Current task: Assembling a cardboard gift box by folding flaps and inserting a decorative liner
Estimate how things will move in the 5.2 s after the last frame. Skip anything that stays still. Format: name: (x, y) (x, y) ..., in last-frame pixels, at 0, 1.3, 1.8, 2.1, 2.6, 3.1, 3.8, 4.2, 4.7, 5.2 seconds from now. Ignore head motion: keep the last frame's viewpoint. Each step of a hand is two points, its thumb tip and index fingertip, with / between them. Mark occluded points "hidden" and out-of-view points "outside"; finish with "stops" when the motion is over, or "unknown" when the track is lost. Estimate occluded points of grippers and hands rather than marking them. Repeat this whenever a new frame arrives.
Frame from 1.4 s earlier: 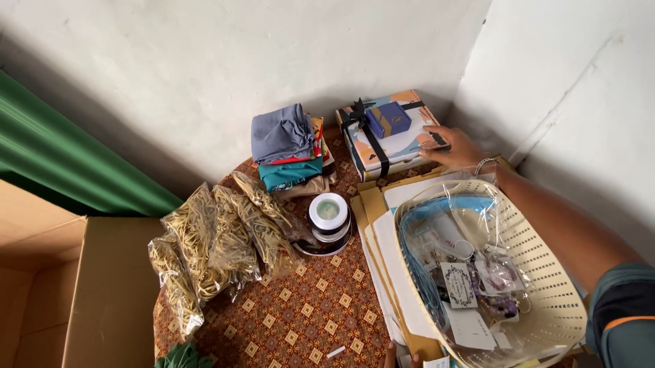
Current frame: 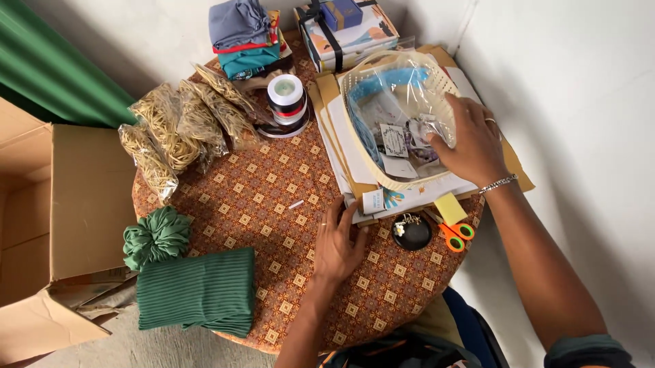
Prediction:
cream plastic basket with bagged tags: (401, 118) (409, 128) (445, 91) (456, 94) (459, 103) (470, 94) (473, 79) (480, 68) (465, 81) (424, 140)
leaf-patterned cardboard gift box: (394, 164) (398, 173) (402, 154) (397, 149) (392, 156) (398, 166) (399, 166) (374, 185) (283, 187) (249, 178)
left hand: (364, 229)/(358, 202) (372, 226)/(370, 220) (361, 220)/(361, 215) (346, 215)/(338, 211) (358, 223)/(329, 207) (361, 239)/(351, 222) (360, 256)/(347, 236) (325, 291)/(313, 264) (267, 321)/(252, 301) (244, 321)/(225, 301)
right hand: (432, 138)/(447, 96) (465, 154)/(470, 135) (507, 125)/(507, 122) (516, 126)/(513, 124) (519, 130)/(512, 126) (532, 121)/(518, 116) (533, 112)/(521, 104) (545, 100)/(523, 95) (523, 114)/(509, 106) (471, 172)/(471, 153)

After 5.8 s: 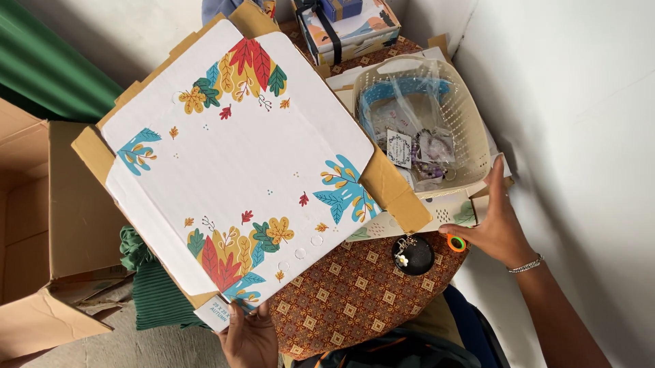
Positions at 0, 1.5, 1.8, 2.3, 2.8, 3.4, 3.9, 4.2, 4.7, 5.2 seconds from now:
leaf-patterned cardboard gift box: (244, 167) (266, 172) (290, 171) (312, 173) (324, 187) (331, 174) (342, 181) (354, 192) (375, 220) (339, 231)
left hand: (234, 309)/(219, 292) (248, 311)/(235, 292) (264, 308)/(252, 289) (280, 310)/(265, 289) (277, 319)/(271, 298) (315, 302)/(310, 276) (269, 279)/(265, 246) (246, 252)/(239, 216) (268, 234)/(261, 200) (246, 268)/(240, 245)
right hand: (442, 231)/(501, 159) (450, 217)/(466, 175) (459, 208)/(463, 173) (481, 202)/(497, 170) (454, 217)/(444, 184) (410, 269)/(415, 217) (483, 242)/(467, 196) (514, 244)/(471, 212) (462, 256)/(457, 218) (407, 289)/(407, 252)

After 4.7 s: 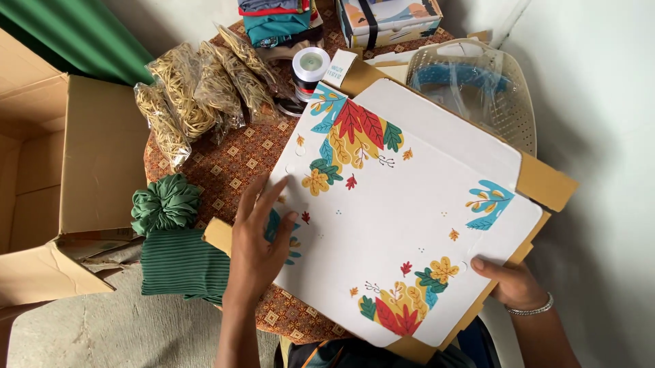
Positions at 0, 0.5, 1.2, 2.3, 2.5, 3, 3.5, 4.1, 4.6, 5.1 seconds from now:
leaf-patterned cardboard gift box: (395, 215) (357, 221) (311, 236) (332, 236) (332, 235) (332, 235) (334, 237) (333, 236) (328, 222) (308, 177)
left hand: (288, 215)/(285, 179) (261, 247)/(257, 223) (218, 266)/(209, 240) (280, 260)/(270, 232) (280, 263)/(270, 233) (283, 263)/(271, 233) (241, 258)/(241, 226) (223, 254)/(232, 242) (225, 222)/(224, 205) (191, 145)/(179, 134)
right hand: (476, 261)/(475, 222) (417, 287)/(420, 250) (354, 318)/(357, 290) (405, 363)/(379, 361) (418, 324)/(404, 315) (425, 292)/(423, 274) (444, 280)/(429, 267) (460, 262)/(439, 247) (463, 242)/(467, 195) (445, 287)/(430, 230)

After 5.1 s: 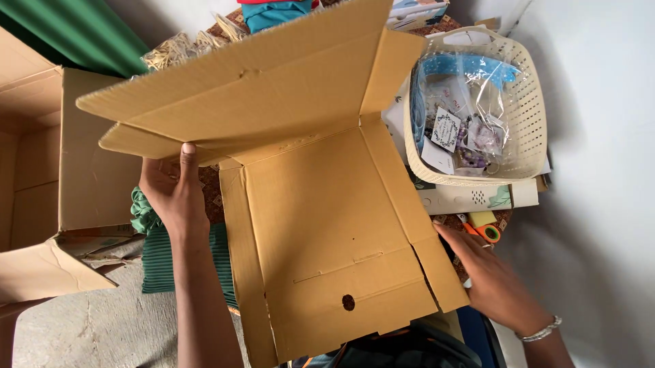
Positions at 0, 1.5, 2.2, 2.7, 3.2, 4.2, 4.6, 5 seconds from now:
leaf-patterned cardboard gift box: (312, 174) (304, 153) (305, 152) (306, 153) (306, 159) (309, 164) (309, 163) (315, 158)
left hand: (189, 142)/(177, 130) (211, 134)/(209, 144) (225, 138)/(222, 146) (236, 159)/(223, 149) (228, 168)/(215, 152) (248, 175)/(241, 163) (250, 169)/(225, 147) (311, 149)/(306, 129)
right hand: (452, 284)/(437, 227) (468, 150)/(462, 93) (427, 226)/(424, 207) (411, 236)/(418, 206) (413, 232)/(426, 191) (417, 221)/(422, 190) (414, 209)/(419, 185) (412, 209)/(418, 184)

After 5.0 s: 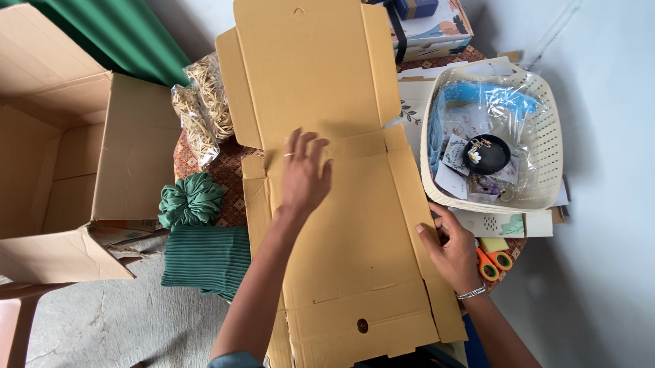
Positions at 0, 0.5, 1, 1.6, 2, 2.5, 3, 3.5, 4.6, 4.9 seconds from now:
leaf-patterned cardboard gift box: (333, 172) (329, 170) (329, 168) (328, 174) (329, 175) (328, 177) (328, 177) (325, 178) (328, 194) (328, 195)
left hand: (330, 164)/(327, 144) (379, 159)/(400, 122) (397, 153)/(399, 147) (385, 157)/(385, 158) (388, 159)/(389, 158) (388, 161)/(390, 161) (388, 160)/(384, 156) (370, 164)/(370, 164) (226, 268)/(256, 265) (264, 340)/(275, 313)
right hand: (423, 229)/(431, 205) (424, 228)/(431, 206) (424, 227)/(430, 205) (458, 276)/(435, 271) (474, 317)/(440, 292) (471, 290)/(441, 283) (444, 277)/(434, 265) (428, 285)/(408, 277) (400, 285)/(399, 278) (398, 285)/(397, 275)

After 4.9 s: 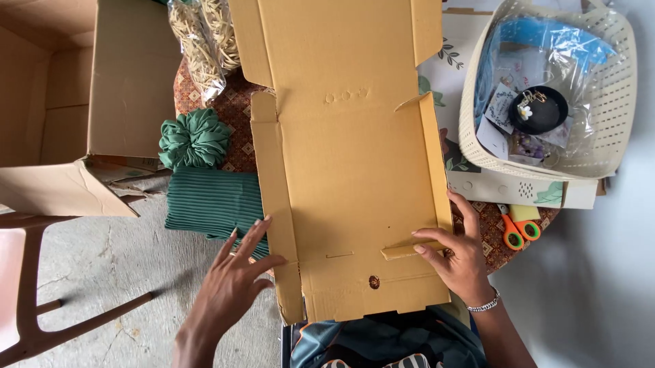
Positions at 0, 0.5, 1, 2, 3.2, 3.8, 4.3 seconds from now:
left hand: (270, 288)/(283, 264) (277, 293)/(289, 275) (265, 294)/(312, 282) (328, 270)/(316, 266) (343, 259)/(344, 260) (339, 259)/(344, 264) (347, 243)/(342, 235)
right hand: (417, 246)/(416, 236) (419, 244)/(417, 233) (418, 244)/(416, 234) (413, 245)/(415, 235) (388, 248)/(372, 246) (365, 264)/(363, 254) (370, 253)/(361, 252)

